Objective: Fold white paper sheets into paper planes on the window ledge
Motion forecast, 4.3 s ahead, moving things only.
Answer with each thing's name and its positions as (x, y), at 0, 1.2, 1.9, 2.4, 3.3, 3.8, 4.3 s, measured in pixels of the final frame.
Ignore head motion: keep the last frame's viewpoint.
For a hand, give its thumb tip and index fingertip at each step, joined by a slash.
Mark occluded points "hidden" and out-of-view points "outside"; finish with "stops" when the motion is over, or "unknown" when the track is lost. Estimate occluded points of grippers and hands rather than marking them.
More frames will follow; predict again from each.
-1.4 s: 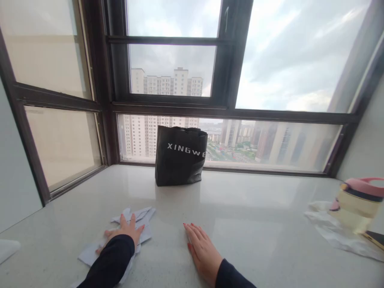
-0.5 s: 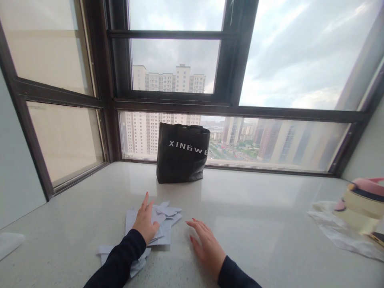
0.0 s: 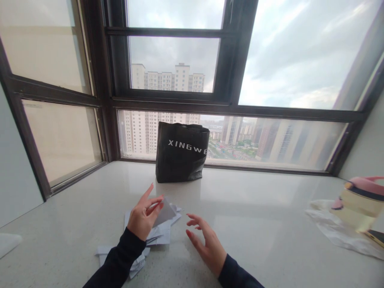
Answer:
heart-shaped folded white papers: (163, 212) (202, 217) (189, 224) (194, 222) (194, 217) (189, 218) (190, 219)
left hand: (162, 206)/(164, 202) (187, 233)/(181, 223) (195, 247)/(194, 230) (188, 238)/(187, 219) (153, 204)/(157, 195) (180, 229)/(173, 205) (188, 235)/(188, 222)
right hand: (191, 233)/(188, 218) (207, 216)/(202, 213) (195, 225)/(194, 217) (193, 226)/(194, 225) (192, 224)/(192, 227) (190, 230)/(187, 228) (190, 236)/(184, 229)

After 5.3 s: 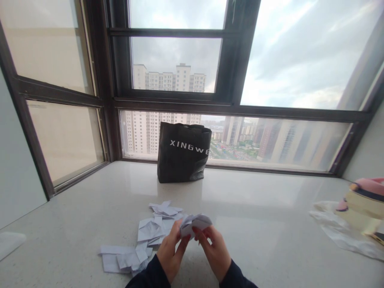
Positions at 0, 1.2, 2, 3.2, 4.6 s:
heart-shaped folded white papers: (195, 224) (200, 216) (198, 218) (200, 215) (208, 199)
pile of folded white papers: (144, 236) (143, 237) (146, 225) (126, 237) (126, 237)
left hand: (190, 238)/(191, 225) (170, 238)/(170, 217) (148, 218)/(155, 212) (162, 224)/(177, 216) (188, 235)/(190, 234)
right hand: (195, 230)/(193, 233) (202, 222)/(201, 228) (201, 224)/(199, 229) (202, 221)/(201, 229) (211, 198)/(215, 203)

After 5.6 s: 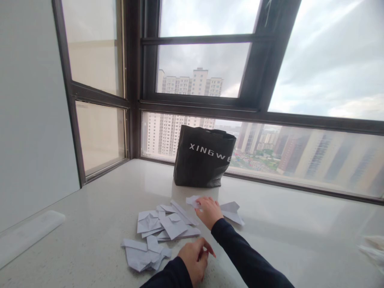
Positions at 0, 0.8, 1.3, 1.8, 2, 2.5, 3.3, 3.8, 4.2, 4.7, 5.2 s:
small folded white paper: (194, 202) (195, 210) stops
white paper planes: (182, 214) (205, 223) (217, 232) (215, 230) (214, 231) (209, 238) (209, 243) (216, 224) (212, 232) (208, 243) (211, 248)
left hand: (206, 255)/(214, 258) (212, 258)/(214, 255) (199, 250)/(200, 239) (181, 223)/(184, 227) (188, 232)/(190, 222) (189, 231)/(191, 237) (197, 236)/(202, 241) (182, 220)/(189, 207) (191, 227)/(196, 222) (196, 250)/(205, 235) (210, 249)/(202, 242)
right hand: (195, 209)/(194, 203) (210, 224)/(206, 232) (224, 234)/(221, 233) (224, 236)/(219, 230) (225, 236)/(219, 224) (220, 242)/(214, 234) (219, 249)/(214, 231) (230, 232)/(226, 233) (225, 235)/(225, 223) (219, 241)/(217, 242) (218, 247)/(217, 250)

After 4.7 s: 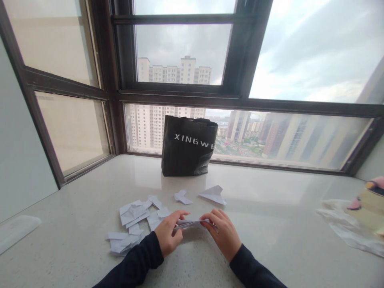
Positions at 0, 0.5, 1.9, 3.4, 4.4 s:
white paper planes: (192, 224) (193, 227) (190, 225) (184, 227) (193, 230)
left hand: (181, 232)/(189, 218) (192, 229)/(187, 224) (141, 230)/(147, 226) (177, 221)/(176, 222) (191, 234)/(184, 233)
right hand: (202, 221)/(201, 222) (200, 226)/(199, 229) (199, 224)/(196, 224) (199, 228)/(193, 232) (195, 233)/(191, 228)

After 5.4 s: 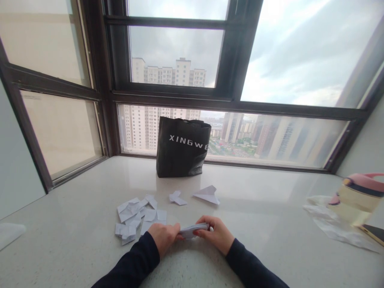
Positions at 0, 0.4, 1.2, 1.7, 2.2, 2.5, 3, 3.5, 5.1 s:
white paper planes: (193, 230) (209, 213) (210, 211) stops
square folded white papers: (156, 219) (156, 219) (157, 224) (158, 227) (180, 231) (184, 238) (184, 243) (184, 244) (186, 228)
left hand: (182, 238)/(176, 237) (176, 225)/(179, 218) (164, 218)/(168, 212) (155, 216)/(150, 215) (176, 220)/(172, 221) (184, 236)/(182, 225) (137, 202)/(135, 197) unknown
right hand: (194, 231)/(195, 230) (218, 210)/(220, 214) (220, 210)/(223, 204) (223, 203)/(225, 200) (198, 218)/(199, 208) (188, 233)/(192, 239) (187, 237)/(187, 237) (186, 237)/(187, 238) (193, 226)/(193, 227)

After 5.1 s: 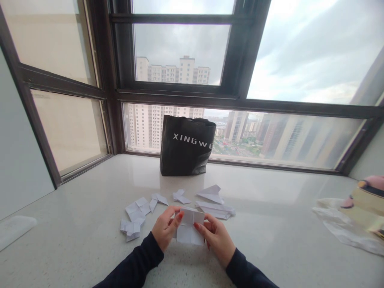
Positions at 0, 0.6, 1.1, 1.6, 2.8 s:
left hand: (181, 214)/(186, 214) (177, 211)/(178, 200) (141, 198)/(135, 202) (172, 203)/(176, 200) (188, 232)/(188, 222)
right hand: (197, 224)/(196, 225) (196, 222)/(203, 230) (195, 224)/(201, 231) (199, 221)/(199, 225) (196, 233)/(198, 237)

